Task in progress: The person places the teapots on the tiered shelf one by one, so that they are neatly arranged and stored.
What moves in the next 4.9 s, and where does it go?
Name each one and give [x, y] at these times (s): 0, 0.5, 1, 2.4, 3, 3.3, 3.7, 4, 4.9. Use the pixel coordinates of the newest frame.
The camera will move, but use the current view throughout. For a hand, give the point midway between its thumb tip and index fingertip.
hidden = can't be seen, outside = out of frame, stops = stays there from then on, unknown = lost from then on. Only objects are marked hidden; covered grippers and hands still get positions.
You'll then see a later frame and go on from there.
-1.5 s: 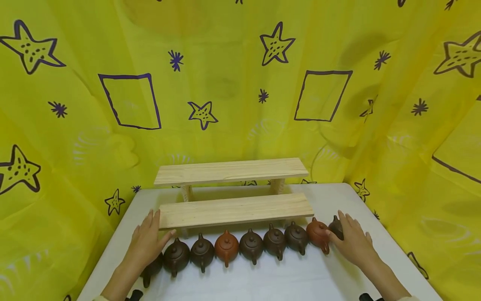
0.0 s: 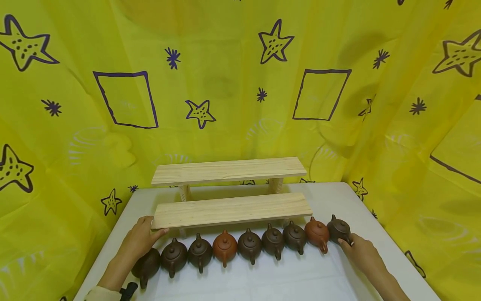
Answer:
dark brown clay teapot: [339, 230] [338, 230] [338, 229] [327, 188] [321, 174] [316, 167] [309, 161] [302, 161] [293, 159]
right hand: [349, 244] [348, 243] [347, 243] [337, 202] [331, 188] [325, 179] [318, 173] [311, 171] [301, 169]

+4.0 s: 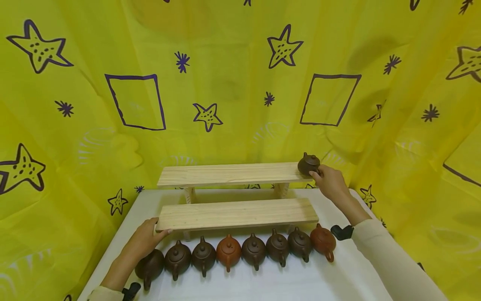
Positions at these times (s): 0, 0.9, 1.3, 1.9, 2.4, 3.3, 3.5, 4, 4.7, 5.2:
dark brown clay teapot: [309, 166] [300, 164] stops
right hand: [318, 176] [307, 174] [307, 175] [307, 176] [316, 187] [331, 246] [331, 254] [331, 258] [333, 258] [337, 256]

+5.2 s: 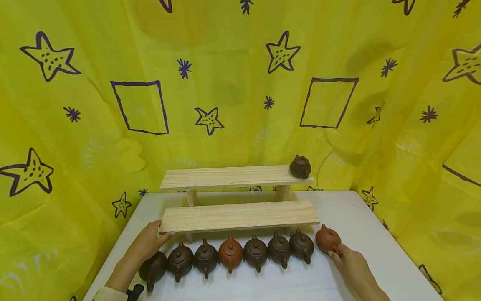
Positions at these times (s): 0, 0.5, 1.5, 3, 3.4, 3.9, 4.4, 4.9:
red clay teapot: [328, 239] [335, 227] [319, 205] [280, 171] [279, 168] stops
right hand: [339, 257] [346, 245] [330, 222] [291, 184] [289, 179] stops

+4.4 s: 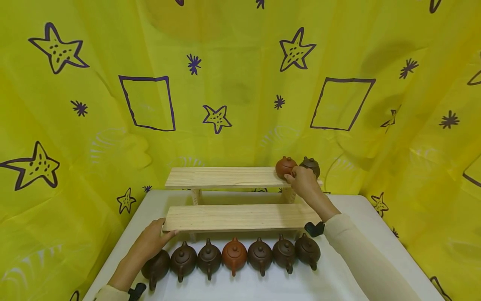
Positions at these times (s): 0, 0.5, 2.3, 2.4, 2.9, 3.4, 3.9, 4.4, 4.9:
right hand: [294, 179] [294, 179] [316, 254] [315, 257] [315, 264] [315, 267] stops

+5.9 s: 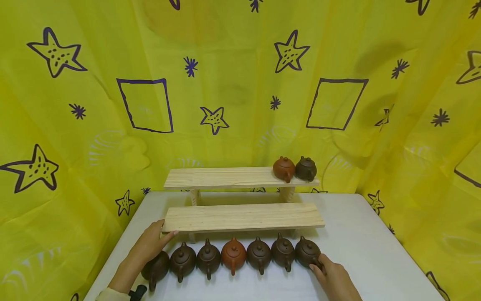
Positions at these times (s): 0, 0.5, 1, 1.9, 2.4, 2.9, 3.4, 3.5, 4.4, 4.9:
dark brown clay teapot: [307, 252] [305, 246] [297, 224] [267, 175] [264, 171] stops
right hand: [318, 270] [318, 266] [308, 243] [277, 189] [273, 183] [269, 180] [267, 180] [267, 180] [272, 190] [295, 222]

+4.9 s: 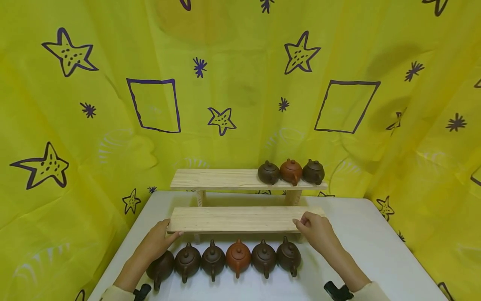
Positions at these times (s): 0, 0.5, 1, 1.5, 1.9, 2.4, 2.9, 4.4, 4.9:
dark brown clay teapot: [289, 255] [289, 255] [289, 255] [289, 255] [289, 256] [289, 257] [290, 259] [278, 227] [257, 198]
right hand: [301, 226] [299, 263] [298, 272] [297, 274] [297, 274] [296, 276] [299, 278] [288, 247] [266, 213]

